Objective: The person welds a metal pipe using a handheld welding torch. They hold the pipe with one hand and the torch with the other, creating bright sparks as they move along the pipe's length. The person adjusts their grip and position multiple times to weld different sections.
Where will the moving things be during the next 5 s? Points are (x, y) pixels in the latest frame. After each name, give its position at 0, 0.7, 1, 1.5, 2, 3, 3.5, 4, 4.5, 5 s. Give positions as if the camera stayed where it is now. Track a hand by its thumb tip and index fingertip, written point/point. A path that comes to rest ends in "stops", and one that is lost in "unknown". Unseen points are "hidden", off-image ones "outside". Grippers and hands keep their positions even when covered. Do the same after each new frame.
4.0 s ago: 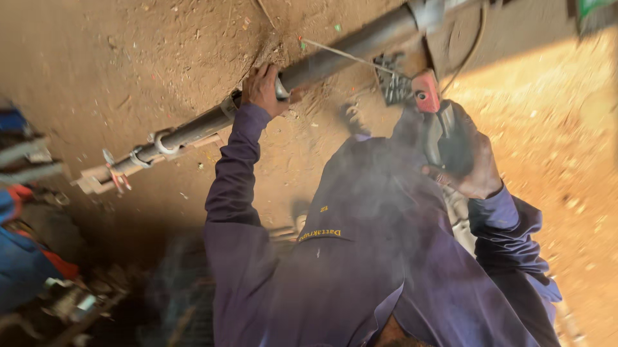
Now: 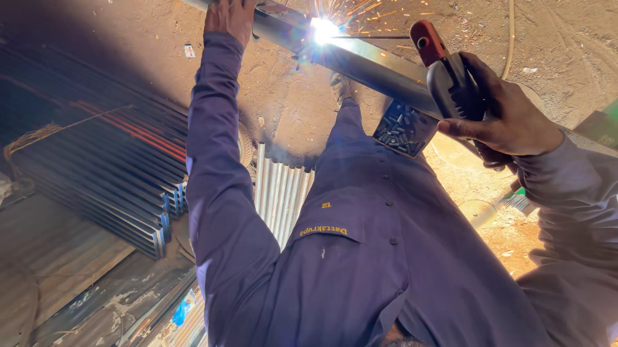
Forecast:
red and black welding electrode holder: (449, 82) (456, 119) (438, 149) (355, 181) (317, 184) (305, 173) (302, 175) (303, 172) (305, 170) (309, 164)
long steel pipe with collars: (372, 66) (378, 68) (376, 66) (366, 64) (364, 62) (357, 68) (389, 52) (404, 46) (407, 40) (410, 41)
left hand: (244, 6)/outside (245, 2)/outside (250, 21)/(250, 3) (259, 37)/outside (262, 38)/outside (261, 41)/outside (267, 32)/outside (276, 23)/outside (278, 19)/outside (278, 15)/outside
right hand: (445, 131)/(465, 56) (422, 176)/(481, 104) (403, 194)/(463, 142) (324, 201)/(373, 182) (289, 190)/(333, 190) (279, 180)/(322, 178) (277, 183)/(320, 179) (277, 181)/(322, 174) (278, 180)/(324, 172) (283, 175)/(328, 167)

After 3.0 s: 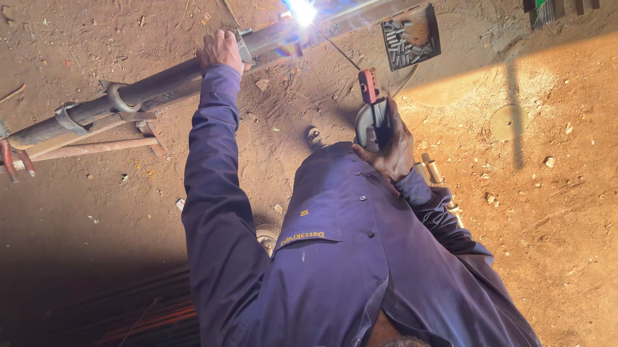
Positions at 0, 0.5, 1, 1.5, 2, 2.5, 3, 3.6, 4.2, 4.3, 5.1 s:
red and black welding electrode holder: (373, 111) (374, 111) (371, 108) (372, 105) (369, 103) (456, 107) (447, 111) outside outside outside outside
long steel pipe with collars: (338, 17) outside outside outside outside outside (354, 1) (334, 19) (343, 11) stops
left hand: (252, 66)/(230, 31) (250, 62)/(233, 34) (251, 56)/(232, 30) (250, 55)/(230, 27) (248, 54)/(228, 24) (250, 57)/(232, 26) (255, 62)/(236, 26) (247, 67)/(228, 38) (252, 69)/(235, 42) (254, 69)/(237, 43) (260, 71)/(240, 44)
right hand: (354, 148)/(393, 95) (356, 148)/(392, 96) (354, 146)/(389, 92) (354, 145)/(389, 90) (354, 140)/(387, 88) (418, 127)/(476, 104) (411, 137)/(465, 108) (365, 30)/outside outside outside outside

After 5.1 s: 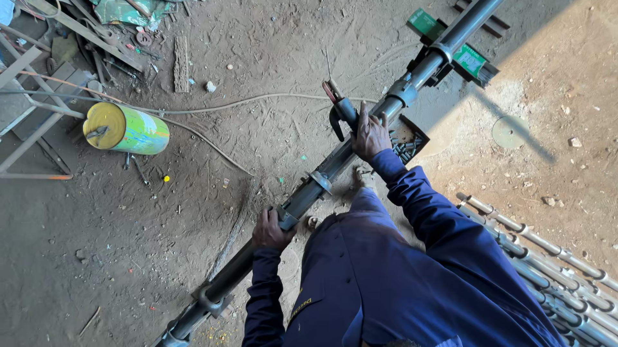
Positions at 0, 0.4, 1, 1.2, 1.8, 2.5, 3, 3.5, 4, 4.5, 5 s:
left hand: (299, 224)/(274, 211) (299, 222)/(275, 212) (298, 228)/(270, 210) (295, 230)/(269, 212) (295, 228)/(271, 213) (295, 228)/(272, 214) (295, 229)/(270, 214) (294, 229)/(268, 214) (290, 230)/(267, 214) (285, 233)/(261, 216) (286, 232)/(262, 216)
right hand: (350, 133)/(367, 98) (353, 131)/(367, 98) (356, 128)/(368, 98) (356, 128)/(368, 97) (356, 126)/(368, 96) (356, 128)/(368, 95) (355, 127)/(367, 96) (354, 124)/(365, 97) (352, 125)/(362, 98) (351, 131)/(354, 107) (350, 133)/(352, 107)

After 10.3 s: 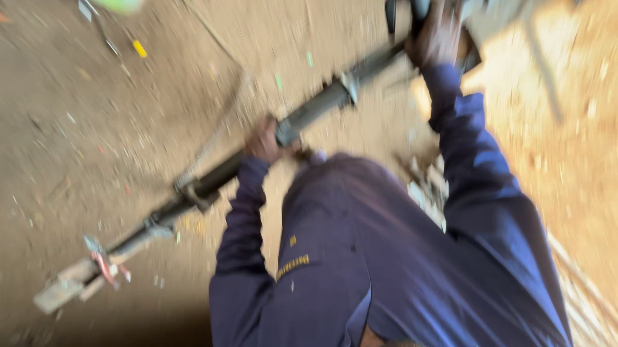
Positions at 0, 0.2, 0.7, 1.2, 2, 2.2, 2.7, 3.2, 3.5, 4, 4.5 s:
red and black welding electrode holder: (415, 12) outside outside outside outside outside outside outside outside (436, 65) (501, 172)
long steel pipe with collars: (372, 67) (378, 60) (378, 56) (376, 64) (371, 66) (372, 65) (372, 65) (371, 64) (375, 61) stops
left hand: (305, 142)/(276, 113) (302, 141)/(277, 116) (297, 135)/(274, 112) (293, 142)/(269, 117) (290, 141)/(264, 115) (290, 141)/(265, 111) (296, 141)/(267, 117) (296, 142)/(268, 118) (299, 142)/(269, 108) (299, 138)/(270, 106) (294, 144)/(268, 113)
right hand: (405, 24)/outside (406, 25)/outside (406, 21)/outside (411, 29)/outside (397, 35)/(415, 10) (398, 29)/outside (402, 29)/outside (403, 31)/(414, 10) (404, 31)/(424, 6) (419, 80)/(447, 66) (482, 170)/(493, 165)

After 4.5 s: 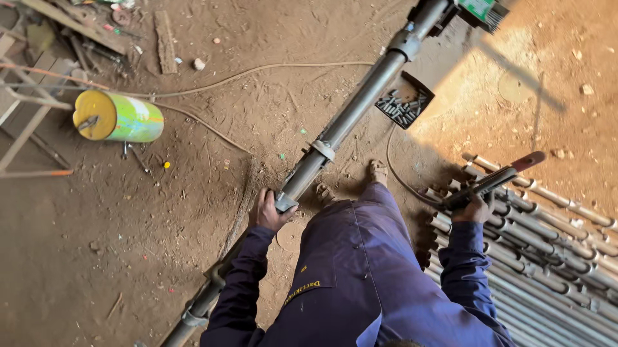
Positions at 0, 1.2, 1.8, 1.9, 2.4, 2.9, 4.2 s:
red and black welding electrode holder: (492, 179) (440, 185) (433, 190) (431, 188) (436, 185) (481, 169) (319, 76)
long steel pipe with collars: (347, 118) (347, 116) (349, 112) (347, 113) (347, 112) (348, 112) (335, 128)
left hand: (297, 208)/(270, 188) (293, 208)/(265, 190) (294, 211)/(266, 187) (291, 211)/(264, 188) (289, 212)/(263, 192) (292, 212)/(266, 193) (285, 216)/(262, 199)
right hand: (474, 182)/(484, 175) (425, 176)/(432, 194) (414, 184)/(421, 203) (413, 184)/(423, 202) (418, 181)/(426, 201) (481, 163)/(467, 166) (339, 100)/(337, 70)

